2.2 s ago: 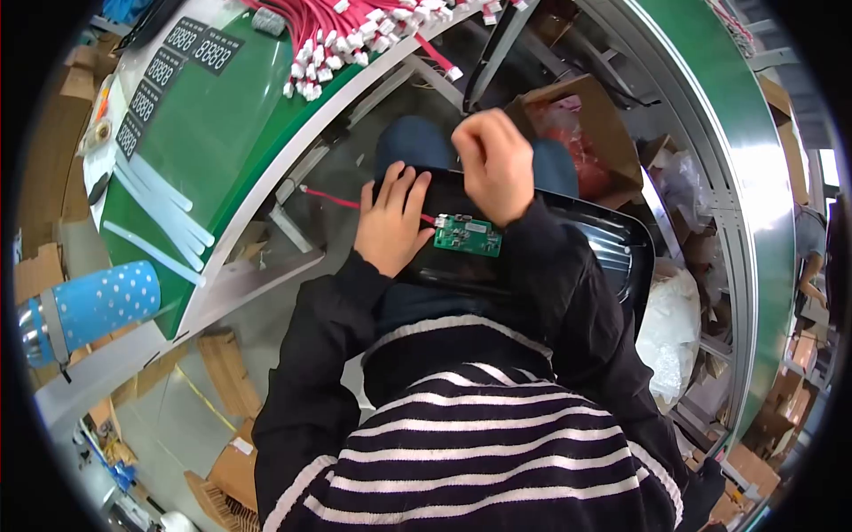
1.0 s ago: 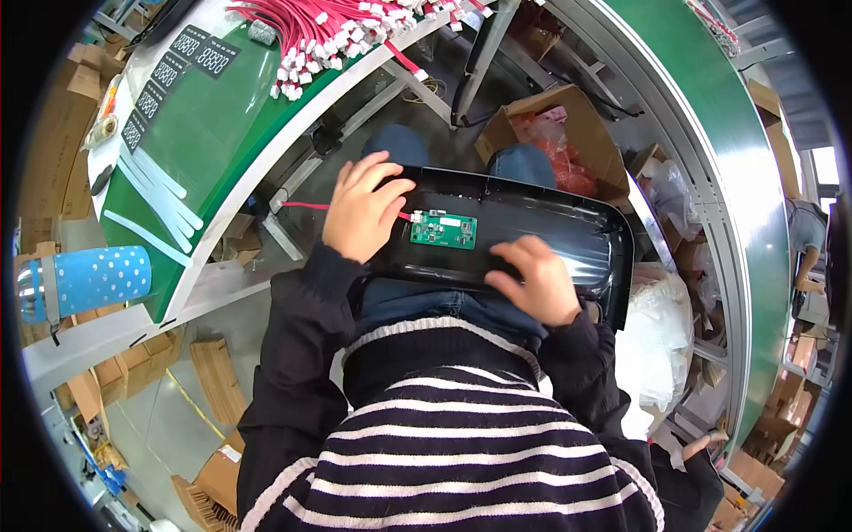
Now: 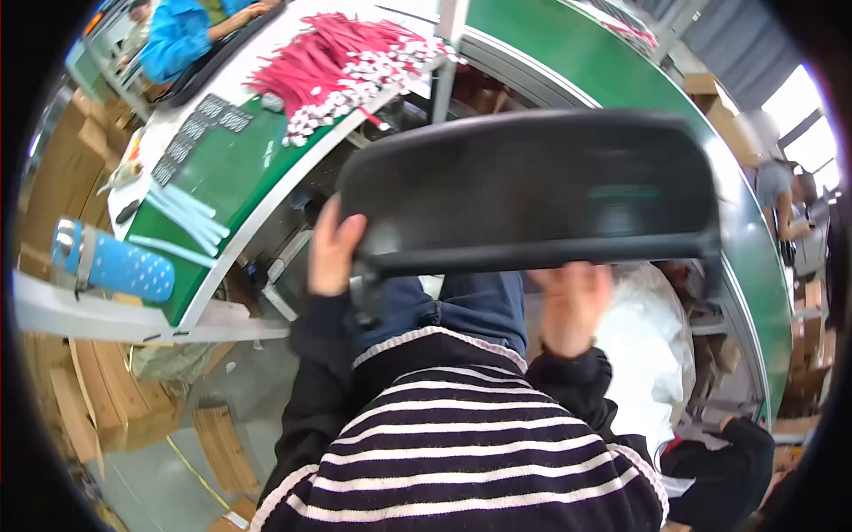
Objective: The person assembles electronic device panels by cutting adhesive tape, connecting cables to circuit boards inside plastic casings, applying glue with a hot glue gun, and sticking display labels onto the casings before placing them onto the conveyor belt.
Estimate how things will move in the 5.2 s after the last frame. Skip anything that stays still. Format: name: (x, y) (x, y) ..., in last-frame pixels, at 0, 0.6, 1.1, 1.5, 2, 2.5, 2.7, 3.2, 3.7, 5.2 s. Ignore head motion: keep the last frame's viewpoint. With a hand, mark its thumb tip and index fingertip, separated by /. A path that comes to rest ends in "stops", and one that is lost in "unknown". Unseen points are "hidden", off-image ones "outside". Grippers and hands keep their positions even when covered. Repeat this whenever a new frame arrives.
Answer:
black plastic casing with circuit board: (530, 193) (413, 291) (413, 291) (413, 291) (413, 291) (413, 291) (426, 295) (429, 295) (430, 288) (441, 264)
black digit display label: (234, 120) (234, 120) (232, 119) (235, 121) (238, 73) (505, 246) (484, 253) stops
left hand: (363, 223)/(363, 203) (294, 193)/(279, 175) (223, 131)/(206, 119) (227, 131)/(215, 119) (222, 123)/(212, 120) (350, 99)/(352, 102) (437, 209)/(438, 201) (431, 217)/(431, 211) (431, 218)/(431, 211) (457, 241)/(444, 206)
right hand: (573, 268)/(564, 250) (350, 151)/(335, 139) (229, 109)/(215, 107) (235, 109)/(230, 108) (273, 64)/(265, 56) (526, 238)/(523, 238) (505, 241)/(504, 240) (501, 242)/(501, 241) (501, 244)/(501, 245) (525, 273)/(540, 240)

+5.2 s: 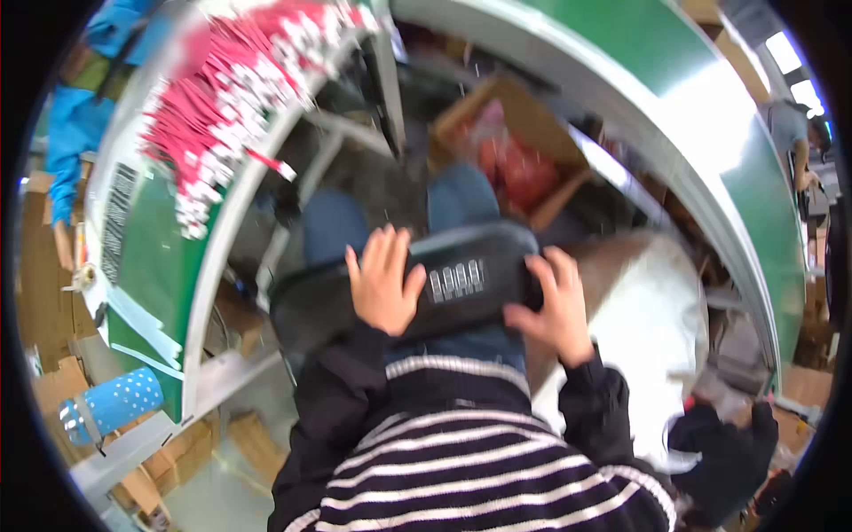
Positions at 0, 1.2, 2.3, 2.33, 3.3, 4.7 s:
black plastic casing with circuit board: (415, 286) (558, 127) outside stops
left hand: (425, 275)/(401, 234) (513, 89)/(506, 115) (448, 300)/(452, 298) (452, 303)/(455, 301) (405, 296)/(410, 296) (181, 273)/(152, 268)
right hand: (513, 304)/(529, 265) (555, 307)/(563, 255) (467, 66)/(459, 25) (436, 86)/(419, 45) outside (175, 163)/(173, 147)

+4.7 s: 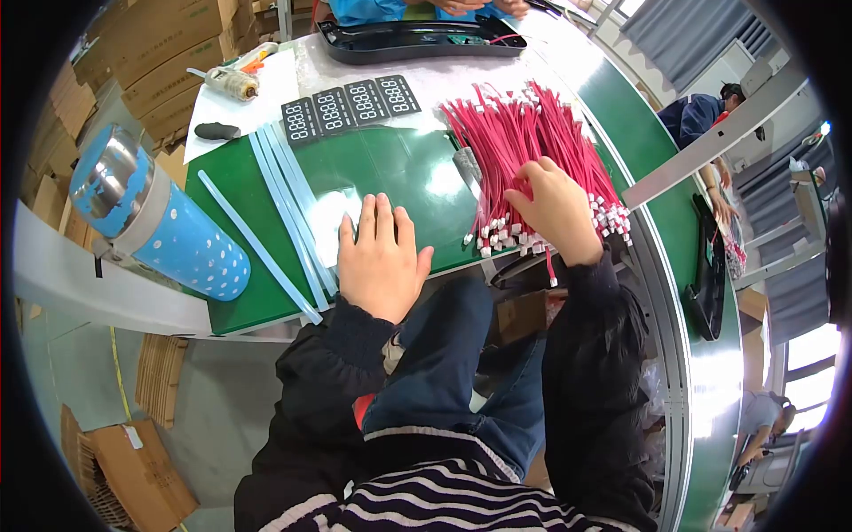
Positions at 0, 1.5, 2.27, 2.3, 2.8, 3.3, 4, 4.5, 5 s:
red cable with white connectors: hidden (473, 413) (475, 377) (476, 374) (519, 369) (500, 370) (496, 376) (512, 360) (505, 356)
left hand: (423, 248)/(399, 209) (502, 362)/(507, 369) (508, 329)/(506, 331) (508, 329)/(507, 331) (547, 342)/(547, 336) (566, 293)/(554, 274) (580, 333)/(581, 301) (490, 396)/(491, 390) (511, 380)/(511, 375)
right hand: (517, 189)/(526, 179) (510, 412)/(510, 409) (500, 352)/(494, 359) (501, 350)/(496, 356) (525, 348)/(519, 347) (512, 354)/(506, 352) (500, 356)/(496, 355) (521, 348)/(521, 343) (512, 347)/(505, 347)

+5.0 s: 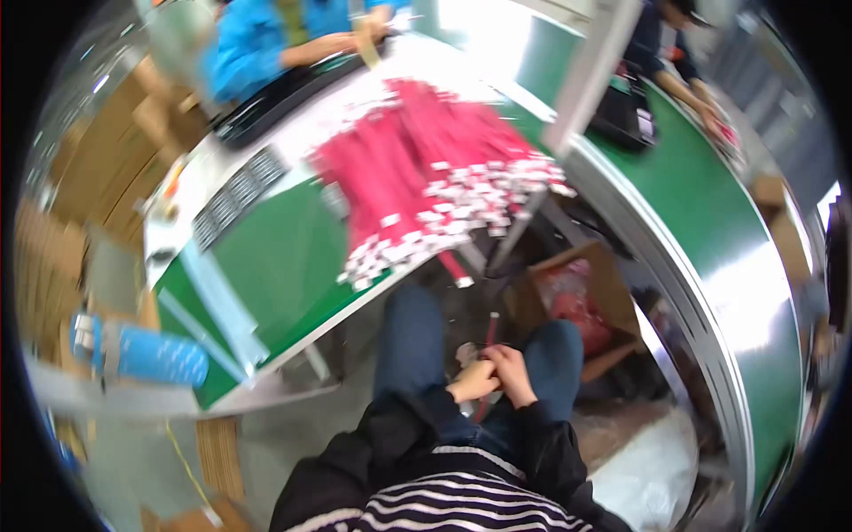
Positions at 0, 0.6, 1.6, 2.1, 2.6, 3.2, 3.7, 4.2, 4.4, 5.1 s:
red cable with white connectors: (487, 359) (527, 275) hidden hidden hidden hidden hidden hidden hidden hidden
black adhesive tape strip with yellow backing: (365, 40) (365, 40) (365, 40) (364, 2) outside outside outside outside outside outside
left hand: (500, 382)/(501, 376) (507, 375)/(518, 370) (482, 369)/(483, 369) (482, 382)/(484, 374) (376, 111)/(349, 77) (403, 121)/(408, 108) (393, 120)/(399, 108) (394, 112)/(402, 107) (351, 68)/(356, 67) (398, 17)/(432, 24)
right hand: (490, 348)/(485, 349) (535, 235)/(518, 243) outside (363, 32)/(371, 44) (350, 3)/(315, 47) (422, 109)/(397, 67) (401, 72)/(389, 49) outside (449, 27)/(453, 21) (432, 88)/(435, 54)

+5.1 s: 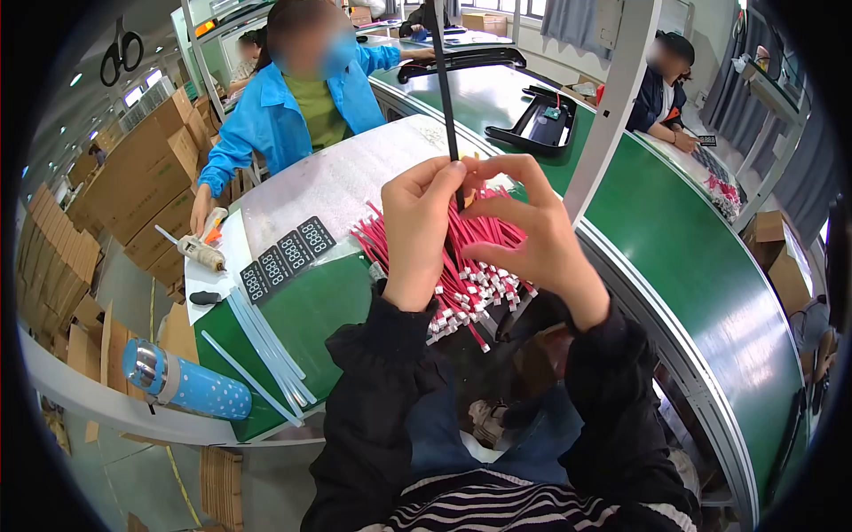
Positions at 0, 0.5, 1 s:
black adhesive tape strip with yellow backing: (450, 133) (466, 147) (436, 205)
left hand: (458, 161)/(479, 165) (443, 166)/(464, 188) (392, 195)/(425, 168)
right hand: (479, 220)/(484, 198) (452, 159)/(467, 160) (490, 176)/(502, 152)

